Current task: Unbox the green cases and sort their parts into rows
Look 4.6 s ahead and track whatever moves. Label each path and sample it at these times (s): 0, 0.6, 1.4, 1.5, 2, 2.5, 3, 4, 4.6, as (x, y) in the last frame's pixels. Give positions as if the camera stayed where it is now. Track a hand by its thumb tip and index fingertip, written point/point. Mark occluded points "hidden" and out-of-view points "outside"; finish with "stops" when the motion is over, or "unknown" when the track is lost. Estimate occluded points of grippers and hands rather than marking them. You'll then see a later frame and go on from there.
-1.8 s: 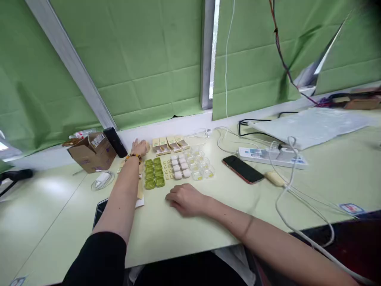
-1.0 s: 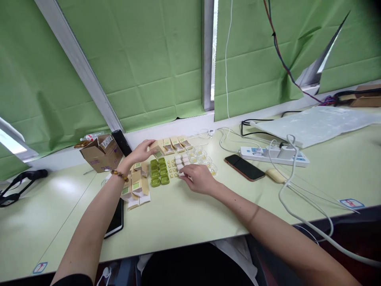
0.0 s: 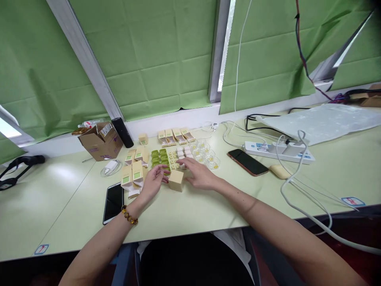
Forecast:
cream paper box with green label: (176, 180) (177, 180) (175, 172) (175, 172) (176, 172) (175, 169) (175, 169) (171, 172) (157, 162)
green case lid: hidden hidden hidden hidden hidden (168, 173) (172, 170) hidden (184, 170)
left hand: (166, 169)/(167, 168) (181, 193)/(173, 180) (168, 180)/(174, 169) (169, 180)/(175, 169) (170, 181)/(175, 168) (169, 179)/(171, 168) (167, 179)/(170, 161) (164, 180)/(178, 165) (158, 169)/(153, 152)
right hand: (188, 177)/(177, 164) (190, 180)/(178, 169) (181, 179)/(177, 160) (182, 179)/(176, 159) (186, 175)/(182, 157) (189, 159)/(195, 148) (189, 168)/(178, 166) (180, 170)/(182, 173) (184, 166)/(187, 168)

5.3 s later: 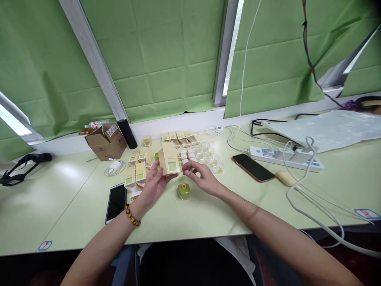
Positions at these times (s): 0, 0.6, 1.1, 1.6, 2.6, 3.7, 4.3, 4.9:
cream paper box with green label: (170, 160) (178, 169) (179, 165) (178, 166) (178, 165) (179, 169) (149, 177) (146, 178)
left hand: (162, 167)/(164, 158) (169, 171)/(172, 163) (175, 181)/(171, 164) (174, 179)/(171, 165) (177, 180)/(172, 165) (176, 177)/(174, 167) (156, 168)/(159, 173) (159, 170)/(158, 178)
right hand: (184, 172)/(183, 172) (185, 172)/(179, 171) (185, 170)/(180, 167) (180, 175)/(177, 166) (182, 170)/(180, 167) (181, 172)/(181, 167) (191, 163)/(185, 168) (188, 168)/(182, 174)

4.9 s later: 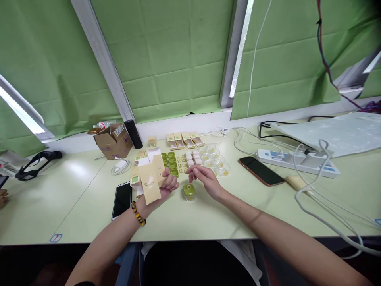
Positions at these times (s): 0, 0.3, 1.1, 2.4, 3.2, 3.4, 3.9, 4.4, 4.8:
cream paper box with green label: (152, 177) (166, 169) (158, 131) (164, 141) stops
left hand: (164, 169)/(163, 178) (160, 162)/(162, 168) (151, 137)/(152, 138) (166, 143)/(163, 142) (153, 160)/(157, 156) (156, 157)/(158, 154) (194, 203)/(193, 184) (191, 196)/(189, 184) (184, 183)/(185, 185)
right hand: (193, 169)/(187, 174) (193, 169)/(187, 175) (190, 172)/(185, 177) (189, 172)/(185, 177) (189, 172)/(185, 176) (189, 172)/(186, 176) (203, 191)/(196, 187) (194, 199)/(189, 185) (183, 200)/(183, 183)

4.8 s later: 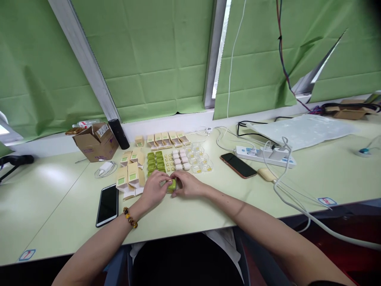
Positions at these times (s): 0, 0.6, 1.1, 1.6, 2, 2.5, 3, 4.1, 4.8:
green case lid: (172, 184) (167, 175) (158, 171) (161, 173) (165, 176) stops
clear plastic case base: (174, 187) (172, 179) (172, 177) (178, 163) (179, 163) (185, 168) (183, 170) (212, 177) (212, 176)
white rounded case insert: hidden hidden (163, 170) (166, 173) (169, 178) stops
left hand: (171, 181)/(173, 183) (165, 170)/(164, 172) (154, 163)/(151, 169) (160, 167)/(158, 172) (164, 169)/(161, 174) stops
right hand: (171, 198)/(171, 182) (169, 186)/(169, 169) (170, 184)/(173, 167) (178, 168)/(180, 155) (179, 169)/(182, 160) (181, 168)/(179, 168) (183, 171)/(181, 168) (221, 178)/(217, 180) (223, 176)/(216, 175)

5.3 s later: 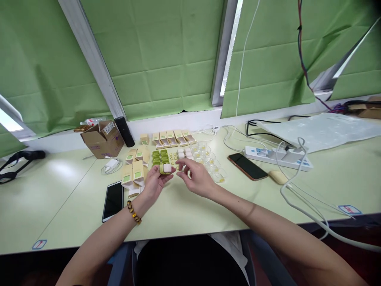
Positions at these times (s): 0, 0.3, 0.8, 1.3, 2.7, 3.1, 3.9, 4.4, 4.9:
green case lid: (163, 169) (161, 168) (167, 166) (166, 167) (169, 170) (167, 171) (170, 170) (173, 171) (170, 168)
white rounded case insert: (167, 168) (165, 167) (172, 166) (171, 168) (173, 172) (172, 172) (176, 168) (185, 155) (186, 157)
left hand: (165, 167)/(164, 166) (160, 164)/(157, 168) (163, 165)/(159, 164) (171, 172)/(169, 162) (170, 175)/(172, 166) (168, 174)/(171, 166) (175, 175)/(172, 164) (177, 176)/(171, 166) (172, 173)/(166, 164)
right hand: (179, 173)/(176, 166) (163, 172)/(166, 165) (174, 169)/(170, 162) (174, 171)/(169, 167) (175, 175)/(169, 169) (173, 174)/(168, 168) (176, 172)/(173, 165) (187, 155)/(184, 152) (189, 154)/(184, 151)

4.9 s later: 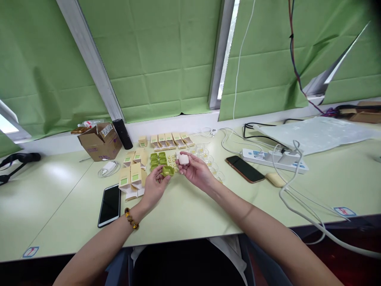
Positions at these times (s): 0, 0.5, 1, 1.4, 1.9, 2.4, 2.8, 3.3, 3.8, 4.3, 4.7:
white rounded case insert: (184, 160) (180, 165) (180, 169) (183, 164) (193, 172) (191, 175) (192, 175) hidden hidden hidden hidden
right hand: (187, 157)/(182, 154) (177, 170)/(181, 156) (177, 174)/(180, 158) (185, 168)/(180, 155) (196, 174)/(192, 171) (195, 176)/(192, 174) (196, 174)/(192, 167) (175, 175)/(169, 166) (174, 179)/(169, 163) (173, 177)/(172, 168) (172, 177)/(172, 168)

